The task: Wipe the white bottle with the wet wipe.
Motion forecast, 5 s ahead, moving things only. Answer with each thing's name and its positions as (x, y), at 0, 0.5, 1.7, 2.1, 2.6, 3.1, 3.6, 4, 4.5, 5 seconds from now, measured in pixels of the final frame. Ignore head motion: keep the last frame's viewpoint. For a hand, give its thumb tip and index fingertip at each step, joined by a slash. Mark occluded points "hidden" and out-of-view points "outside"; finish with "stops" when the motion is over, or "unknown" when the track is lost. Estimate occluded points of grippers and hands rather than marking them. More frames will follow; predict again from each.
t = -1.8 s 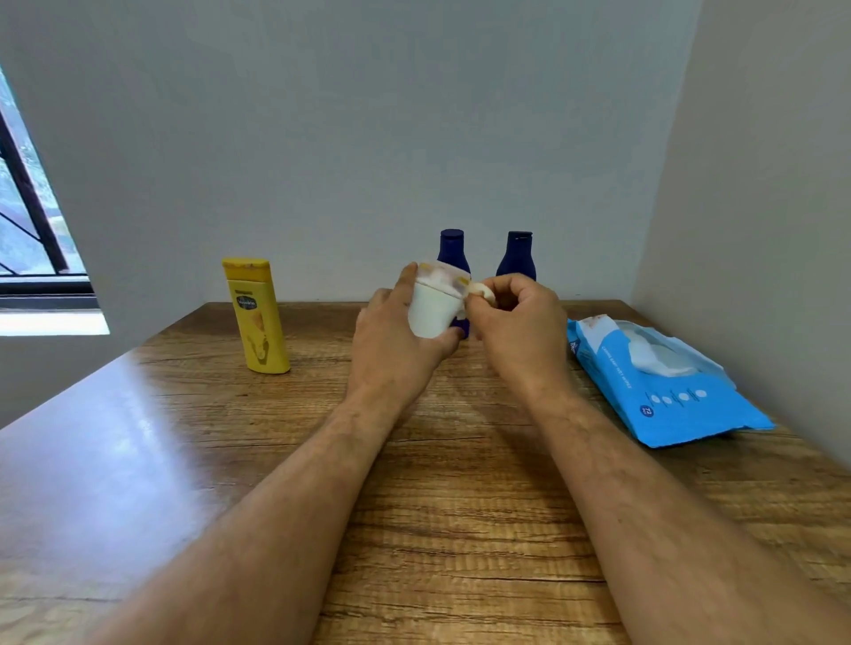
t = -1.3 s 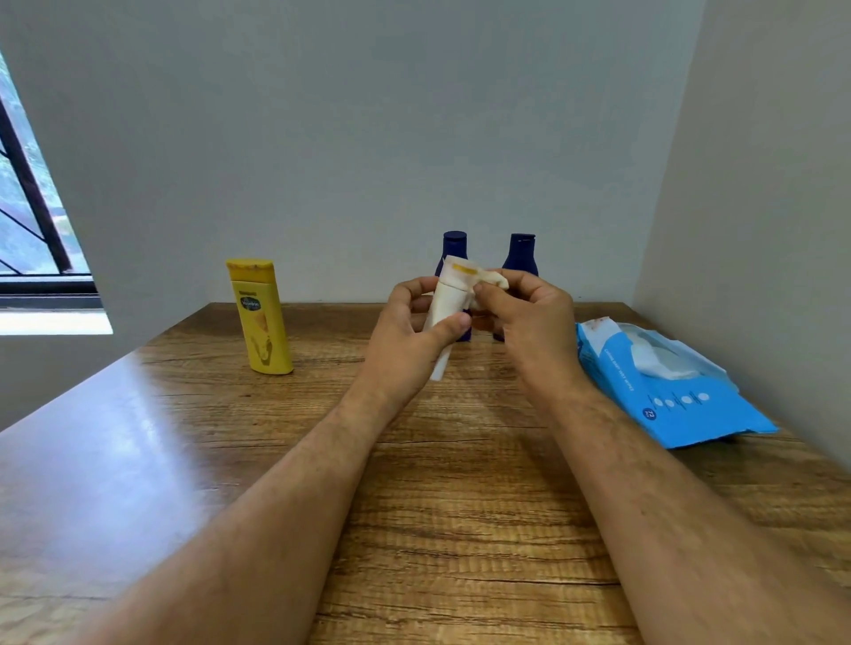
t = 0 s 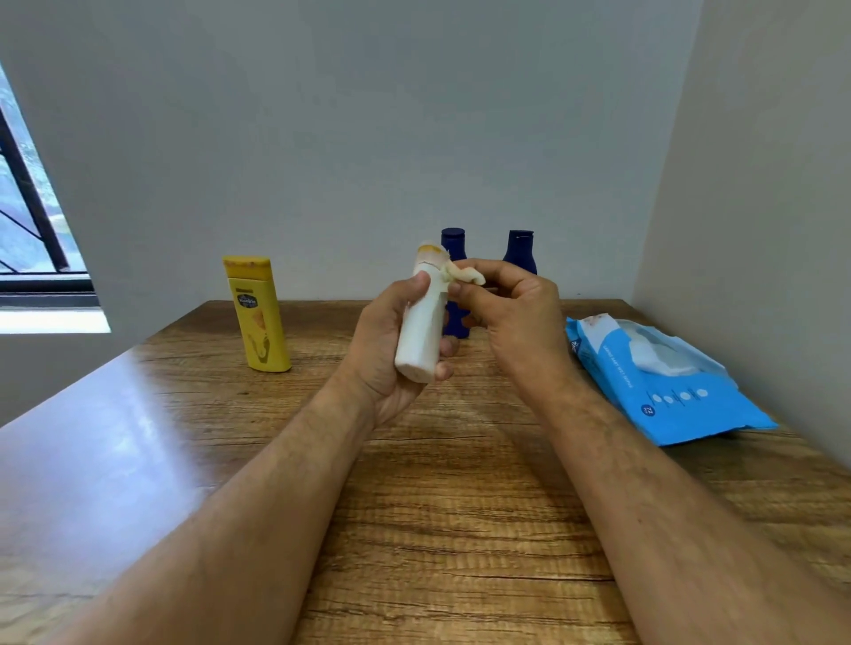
white bottle with orange-rimmed cap: (424, 314) (438, 313) (452, 313) (452, 311) (432, 316) (422, 311) (402, 305) (401, 291) (406, 289) (384, 287)
crumpled white wet wipe: (463, 275) (456, 299) (479, 278) (478, 286) (472, 302) (470, 308) (458, 320) (451, 324) stops
left hand: (434, 277)/(454, 287) (415, 288)/(442, 295) (447, 326)/(457, 288) (444, 321)/(451, 291) (437, 336)/(405, 291) (448, 348)/(391, 300) (431, 328)/(382, 325) (427, 318)/(377, 324) (431, 324)/(382, 325) (429, 336)/(361, 316)
right hand: (456, 279)/(455, 261) (450, 304)/(448, 290) (477, 280)/(474, 265) (471, 284)/(469, 273) (467, 298)/(467, 290) (465, 306)/(465, 295) (454, 317)/(455, 304) stops

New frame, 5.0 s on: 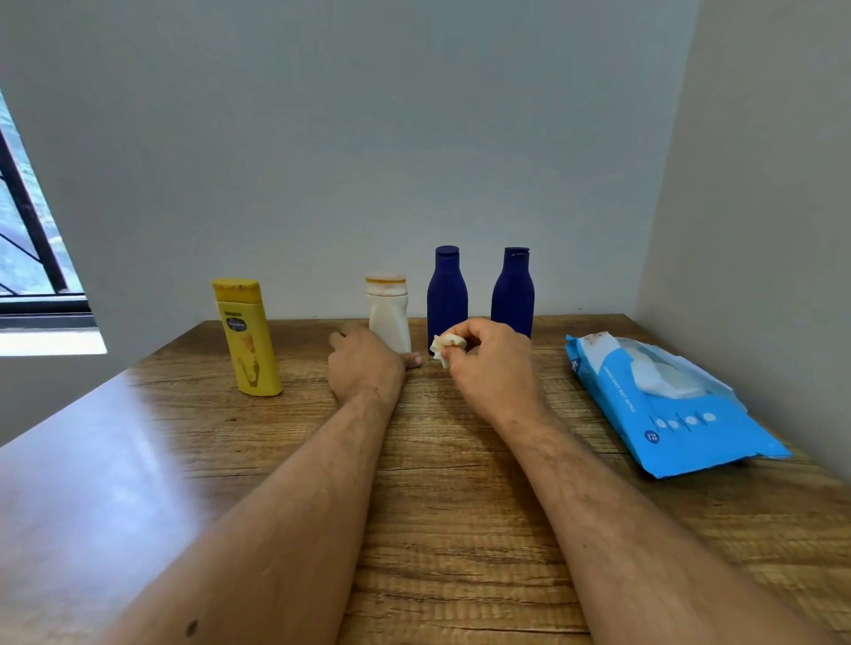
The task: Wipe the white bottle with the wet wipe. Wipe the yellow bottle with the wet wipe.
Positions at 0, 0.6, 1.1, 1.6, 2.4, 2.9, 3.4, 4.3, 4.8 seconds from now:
yellow lotion bottle: (247, 338) (247, 338) (247, 338) (323, 311) (400, 345) (392, 336) (400, 338) (400, 343) (403, 349)
crumpled white wet wipe: (445, 346) (444, 360) (407, 355) (438, 327) (435, 323) (432, 332) (421, 327) (396, 385) (393, 381)
left hand: (424, 356)/(355, 336) (353, 357)/(308, 347) (287, 334)/(189, 315) (368, 318)/(324, 300) (441, 370)/(420, 329) (357, 308)/(417, 326) (368, 308)/(415, 320) (373, 318)/(420, 327) (382, 323)/(431, 334)
right hand: (444, 341)/(445, 328) (440, 359)/(441, 344) (402, 354)/(405, 341) (434, 324)/(436, 309) (431, 325)/(433, 310) (427, 335)/(423, 323) (420, 326)/(416, 310) (388, 384)/(379, 373) (390, 377)/(377, 366)

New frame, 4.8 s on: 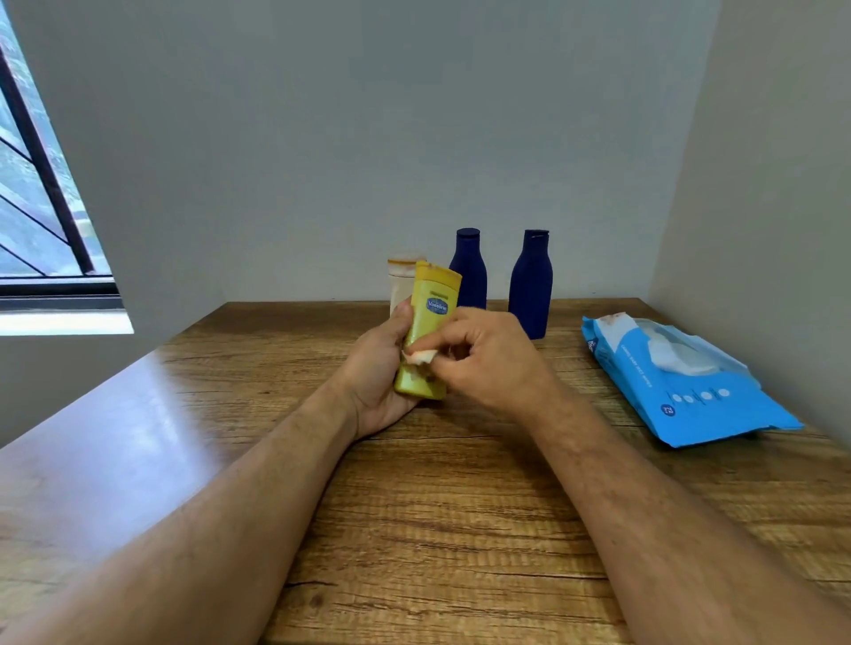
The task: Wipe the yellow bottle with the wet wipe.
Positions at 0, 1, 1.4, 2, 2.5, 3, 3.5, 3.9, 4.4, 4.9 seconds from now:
yellow lotion bottle: (427, 328) (441, 345) (422, 321) (415, 318) (420, 329) (426, 336) (433, 340) (433, 339) (437, 340) (418, 326)
crumpled white wet wipe: (419, 358) (458, 292) (425, 357) (432, 353) (438, 330) (450, 297) (424, 336) (435, 334) (451, 299) (423, 341)
left hand: (407, 304)/(453, 315) (405, 290)/(467, 303) (385, 289)/(432, 310) (384, 286)/(426, 303) (397, 301)/(429, 314) (418, 277)/(471, 320) (412, 295)/(451, 318) (407, 297)/(452, 318) (419, 297)/(461, 312) (390, 292)/(438, 313)
right hand: (417, 355)/(404, 343) (454, 292)/(453, 278) (424, 352)/(407, 344) (436, 349)/(413, 336) (433, 333)/(425, 313) (445, 305)/(444, 284) (427, 334)/(420, 323) (436, 329)/(429, 320) (452, 302)/(448, 282) (421, 339)/(413, 327)

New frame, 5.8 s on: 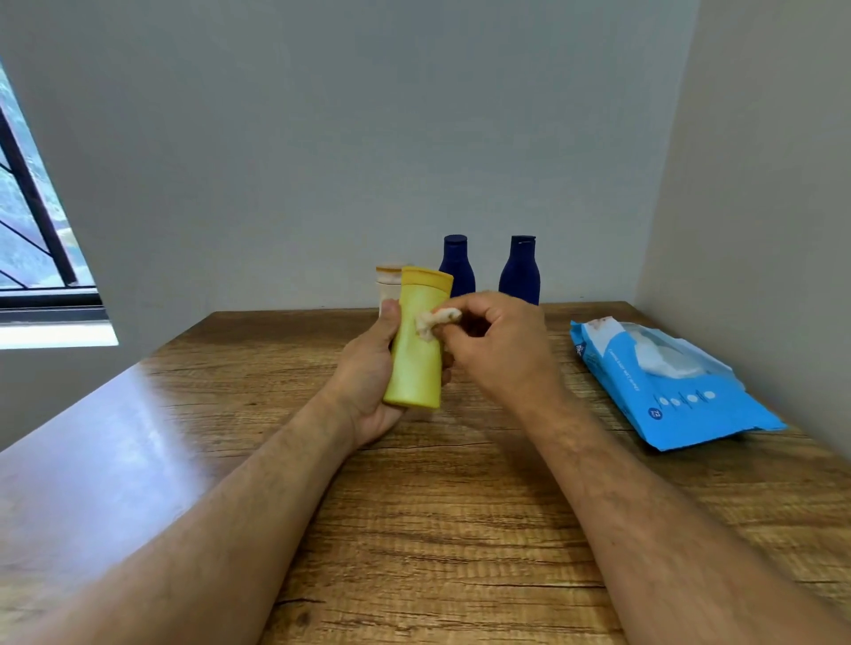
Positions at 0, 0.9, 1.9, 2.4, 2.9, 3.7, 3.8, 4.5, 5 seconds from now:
yellow lotion bottle: (419, 338) (394, 347) (367, 334) (364, 333) (360, 328) (360, 322) (358, 321) (368, 313) (409, 328)
crumpled white wet wipe: (436, 321) (408, 346) (420, 329) (408, 338) (410, 328) (421, 327) (409, 335) (407, 347) (414, 342)
left hand: (394, 301)/(435, 320) (378, 316)/(390, 325) (340, 307)/(394, 321) (345, 310)/(395, 324) (355, 304)/(394, 315) (355, 296)/(386, 311) (353, 294)/(384, 311) (339, 288)/(403, 294) (380, 296)/(435, 311)
right hand: (436, 319)/(431, 308) (404, 356)/(404, 343) (415, 336)/(417, 318) (403, 339)/(401, 328) (410, 329)/(407, 316) (417, 332)/(419, 324) (406, 339)/(408, 328) (411, 344)/(406, 332) (420, 338)/(412, 324)

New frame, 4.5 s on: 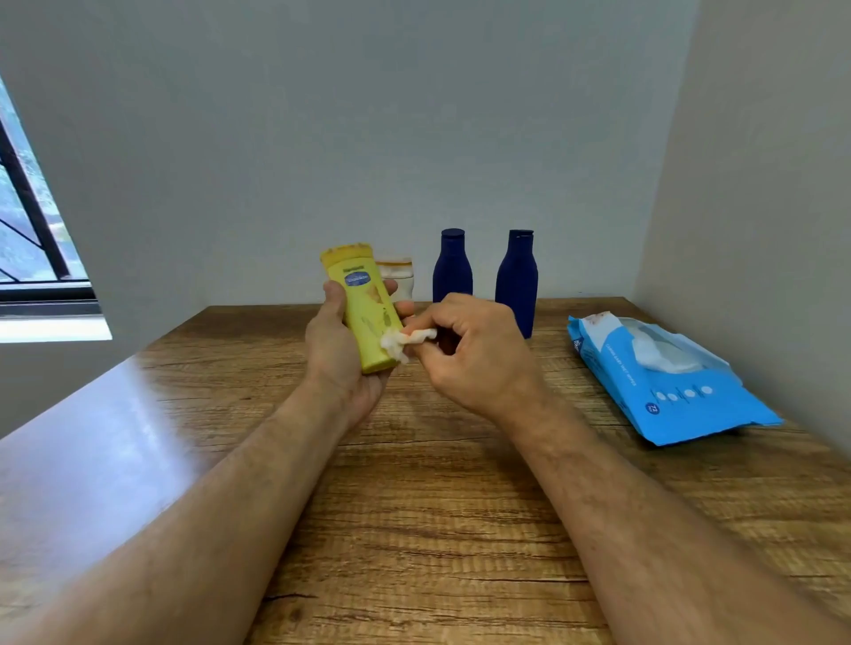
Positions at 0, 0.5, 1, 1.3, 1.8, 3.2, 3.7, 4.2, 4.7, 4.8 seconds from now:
yellow lotion bottle: (364, 307) (406, 323) (427, 341) (420, 332) (401, 328) (391, 321) (398, 325) (390, 330) stops
crumpled white wet wipe: (403, 342) (410, 336) (437, 302) (436, 304) (420, 324) (432, 300) (441, 300) (413, 319) (417, 325) (419, 323)
left hand: (335, 282)/(400, 288) (376, 290)/(432, 305) (429, 313)/(454, 316) (425, 373)/(453, 305) (415, 382)/(432, 305) (380, 354)/(403, 311) (382, 357)/(404, 314) (395, 344)/(403, 316) (375, 355)/(396, 314) (377, 355)/(397, 310)
right hand: (407, 338)/(402, 326) (416, 333)/(408, 318) (435, 305)/(429, 288) (434, 302)/(428, 286) (414, 322)/(412, 314) (430, 297)/(425, 280) (437, 292)/(435, 282) (411, 311)/(406, 300) (413, 321)/(407, 312) (417, 318)/(409, 309)

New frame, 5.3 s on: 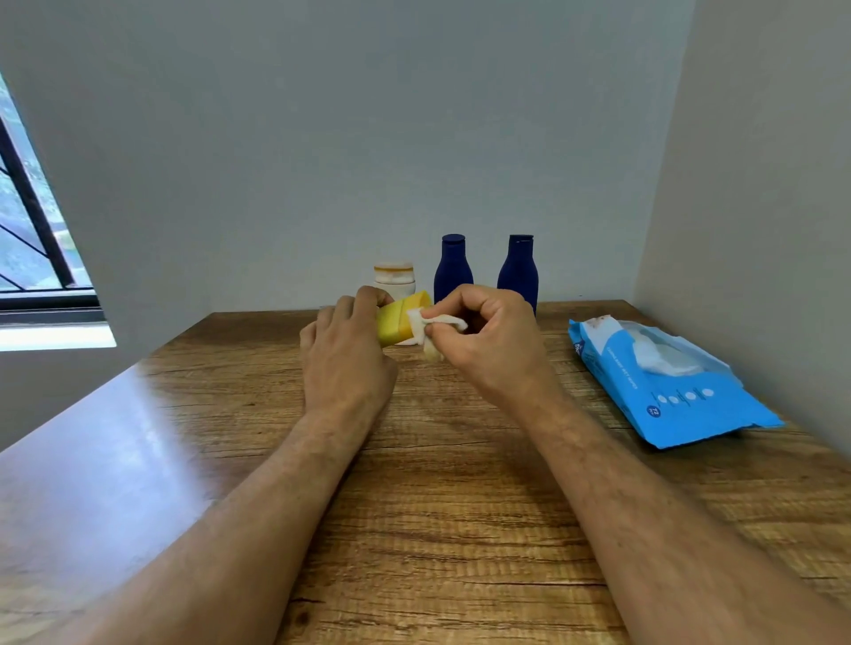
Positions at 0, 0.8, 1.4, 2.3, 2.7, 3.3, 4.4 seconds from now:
yellow lotion bottle: (392, 323) (428, 323) (423, 326) (416, 350) (399, 343) (413, 337) (428, 357)
crumpled white wet wipe: (431, 327) (444, 304) (464, 302) (443, 307) (412, 339) (418, 352) (454, 307)
left hand: (379, 355)/(381, 295) (430, 348)/(406, 292) (453, 343)/(404, 294) (400, 308)/(430, 324) (376, 281)/(438, 320) (388, 301)/(435, 321) (409, 320)/(440, 339)
right hand: (426, 320)/(422, 313) (441, 301)/(439, 285) (459, 299)/(459, 290) (436, 302)/(435, 291) (409, 341)/(402, 327) (408, 350)/(401, 340) (443, 304)/(441, 294)

